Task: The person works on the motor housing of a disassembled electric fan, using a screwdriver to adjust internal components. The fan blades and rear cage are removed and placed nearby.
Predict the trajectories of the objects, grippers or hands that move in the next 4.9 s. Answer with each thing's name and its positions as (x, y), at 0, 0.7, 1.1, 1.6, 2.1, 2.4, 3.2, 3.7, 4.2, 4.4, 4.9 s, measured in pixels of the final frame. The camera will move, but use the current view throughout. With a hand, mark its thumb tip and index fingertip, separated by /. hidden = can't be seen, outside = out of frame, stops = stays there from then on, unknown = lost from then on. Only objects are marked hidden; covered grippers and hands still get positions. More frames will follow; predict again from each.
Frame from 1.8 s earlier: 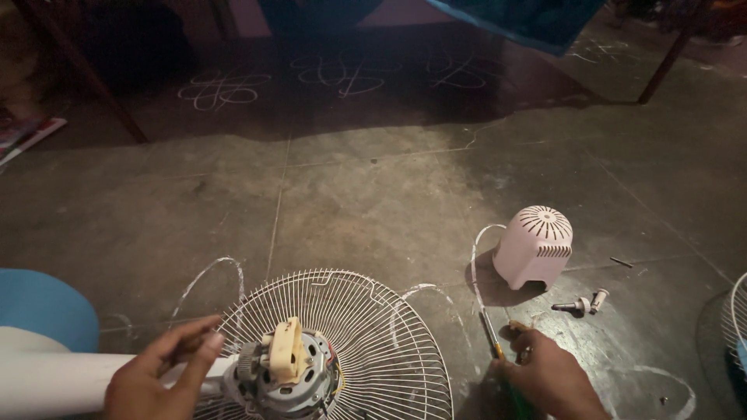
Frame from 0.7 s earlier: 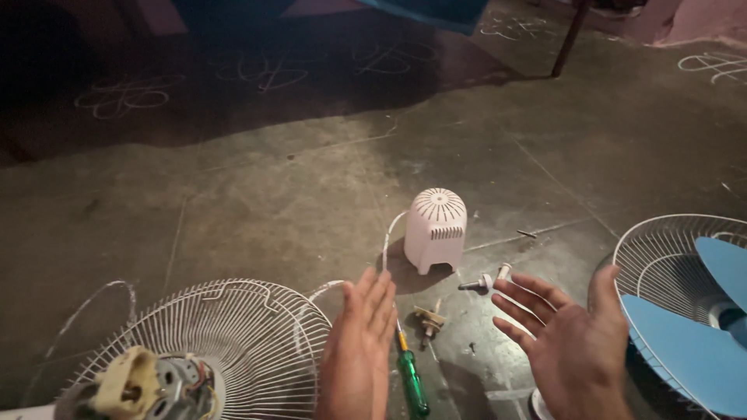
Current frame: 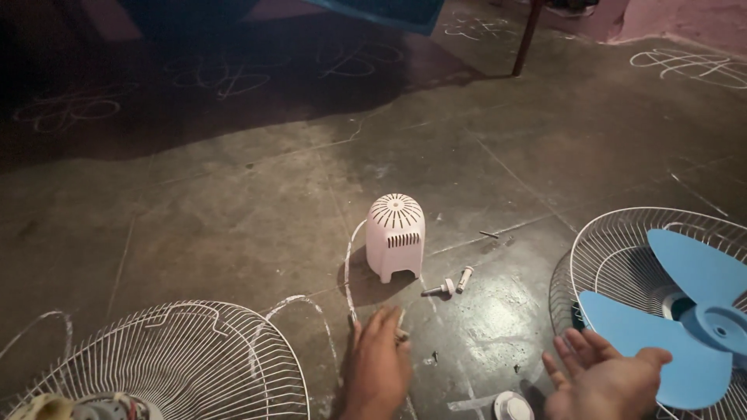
table fan body with blue base and wire cage: (93, 406) (93, 406) (93, 406) (93, 406) (93, 406) (93, 406) outside outside outside stops
cream gearbox cover with gear and shaft: (399, 331) (382, 343) (311, 370) outside (137, 393) (166, 377) (140, 399) (126, 397) (137, 386) (146, 382) (141, 386)
left hand: (405, 344)/(396, 303) (386, 361)/(364, 314) (319, 393)/(306, 349) outside/(204, 395) outside/(47, 369) outside/(5, 398) (70, 409)/(85, 385) (35, 409)/(67, 386) (58, 403)/(79, 396) (61, 396)/(82, 387) (59, 393)/(82, 384)
right hand: (674, 358)/(586, 336) (409, 324)/(400, 335) (332, 353)/(313, 362) outside outside/(111, 383) outside/(151, 355) outside/(151, 359) outside/(123, 360) (115, 419)/(138, 352) (125, 413)/(148, 347) (118, 416)/(137, 351)

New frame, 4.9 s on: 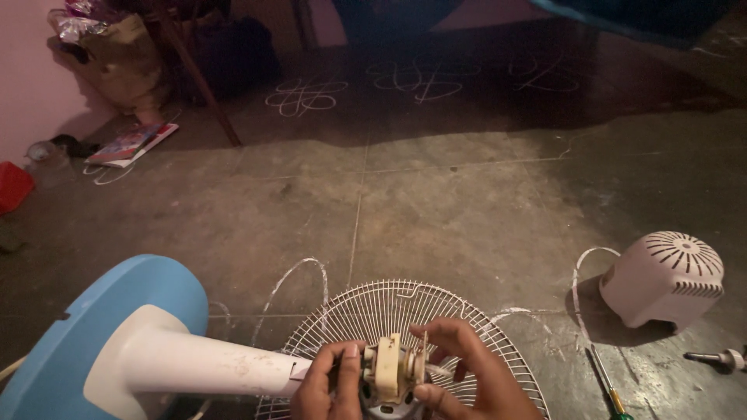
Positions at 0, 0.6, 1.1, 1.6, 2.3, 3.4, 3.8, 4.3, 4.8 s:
cream gearbox cover with gear and shaft: (419, 365) (422, 363) (433, 362) (438, 367) (428, 367) (413, 365) (409, 362) stops
left hand: (351, 345)/(359, 342) (350, 345)/(356, 344) (350, 346)/(356, 345) (351, 346)/(355, 346) (369, 349)/(363, 335) (319, 343)/(352, 345) (330, 342)/(357, 349) (374, 348)/(365, 338) (376, 349)/(365, 341)
right hand: (416, 388)/(419, 332) (422, 389)/(424, 332) (430, 394)/(424, 331) (422, 396)/(421, 326) (426, 391)/(421, 348) (413, 394)/(424, 297) (406, 382)/(424, 305) (408, 382)/(418, 307) (412, 383)/(395, 332)

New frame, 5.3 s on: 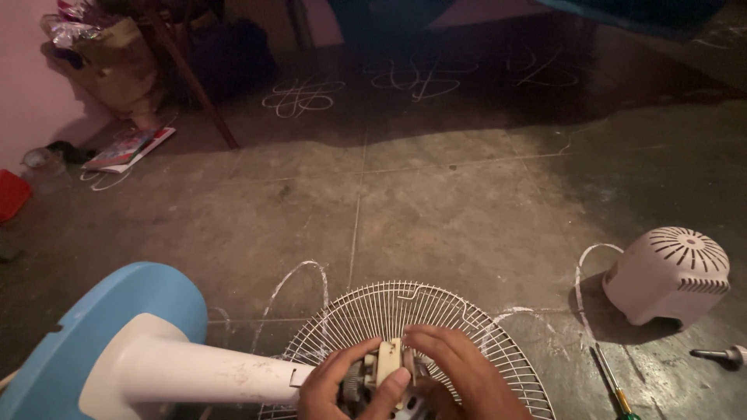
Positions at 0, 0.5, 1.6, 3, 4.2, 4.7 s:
left hand: (398, 377)/(377, 336) (401, 382)/(380, 345) (407, 383)/(371, 345) (402, 406)/(380, 337) (395, 407)/(375, 339) (403, 398)/(378, 333)
right hand: (420, 386)/(407, 341) (423, 379)/(419, 348) (424, 348)/(421, 375) (411, 387)/(403, 344) (399, 410)/(399, 346) (406, 414)/(403, 351)

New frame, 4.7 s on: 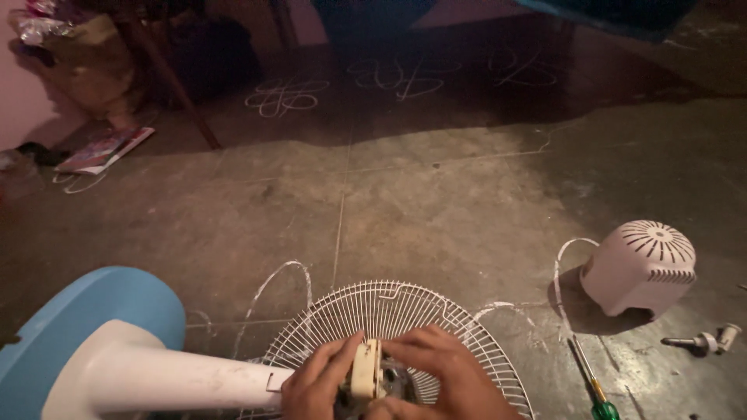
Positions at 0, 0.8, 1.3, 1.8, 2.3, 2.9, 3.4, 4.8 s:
table fan body with blue base and wire cage: (326, 383) (315, 383) (331, 377) (328, 344) (334, 340) (335, 354) (334, 348) (329, 333)
cream gearbox cover with gear and shaft: (378, 369) (365, 378) (370, 368) (362, 357) (358, 356) (357, 359) (357, 361) (359, 353)
left hand: (384, 394)/(360, 331) (372, 383)/(326, 343) (377, 383)/(352, 340) (359, 373)/(360, 329) (353, 375)/(331, 340) (348, 381)/(329, 349) (349, 390)/(326, 340) (360, 365)/(351, 326)
right hand: (386, 409)/(384, 348) (434, 390)/(400, 320) outside/(442, 321) outside/(469, 386) outside/(479, 382) outside outside/(690, 416) (388, 362)/(399, 350)

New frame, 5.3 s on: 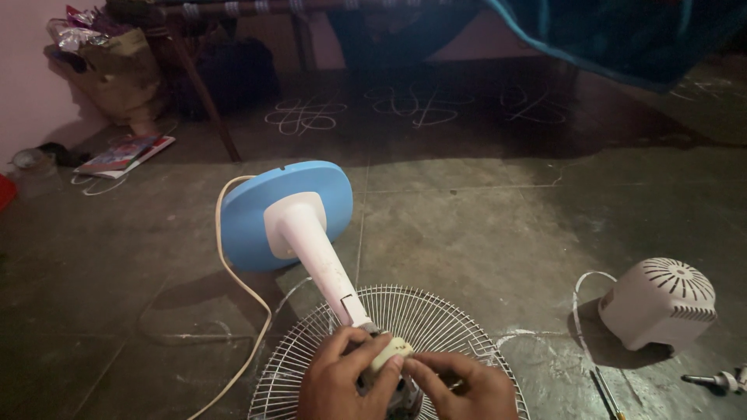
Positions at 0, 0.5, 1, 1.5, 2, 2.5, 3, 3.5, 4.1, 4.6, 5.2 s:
table fan body with blue base and wire cage: (366, 335) (367, 336) (368, 336) (368, 339) (367, 339) (375, 343) (373, 347) (373, 365) (375, 360) stops
green-handled screwdriver: (609, 399) (609, 399) (609, 399) (609, 399) (609, 399) (609, 399) (582, 409) outside outside stops
left hand: (394, 365)/(386, 333) (395, 368)/(391, 337) (398, 368)/(393, 338) (400, 371)/(392, 340) (400, 370)/(392, 336) (410, 368)/(396, 338) (410, 372)/(396, 331) (405, 375)/(415, 350) (424, 372)/(418, 352) (418, 370)/(417, 349) (427, 379)/(426, 360)
right hand: (408, 369)/(415, 356) (419, 370)/(418, 349) (415, 366)/(421, 356) (417, 359)/(425, 354) (426, 354)/(414, 355) (576, 394)/(620, 390) (582, 418)/outside outside outside outside outside

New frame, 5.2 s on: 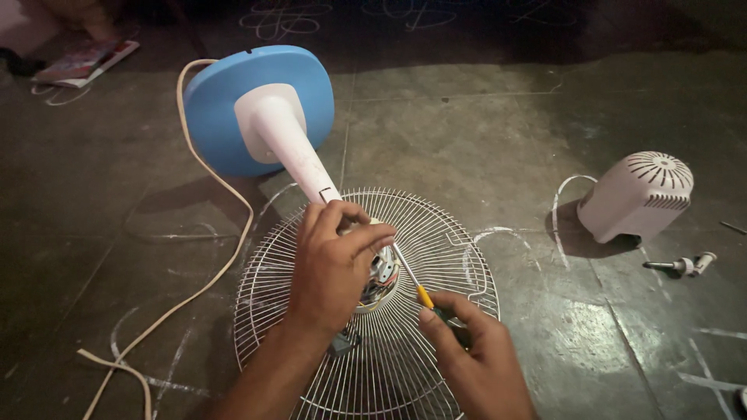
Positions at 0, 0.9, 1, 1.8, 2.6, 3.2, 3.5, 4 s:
green-handled screwdriver: (430, 304) (429, 303) (426, 300) (431, 294) (425, 294) (432, 289) (427, 294) (430, 296)
left hand: (391, 246)/(391, 228) (388, 239)/(390, 228) (389, 237)/(391, 224) (386, 227)/(382, 216) (380, 223)/(380, 213) (375, 230)/(378, 216) stops
right hand: (420, 312)/(421, 304) (431, 329)/(437, 291) (429, 329)/(430, 292) (436, 313)/(448, 293) (430, 316)/(447, 295) (438, 317)/(453, 301) (430, 319)/(447, 306) (431, 319)/(446, 313)

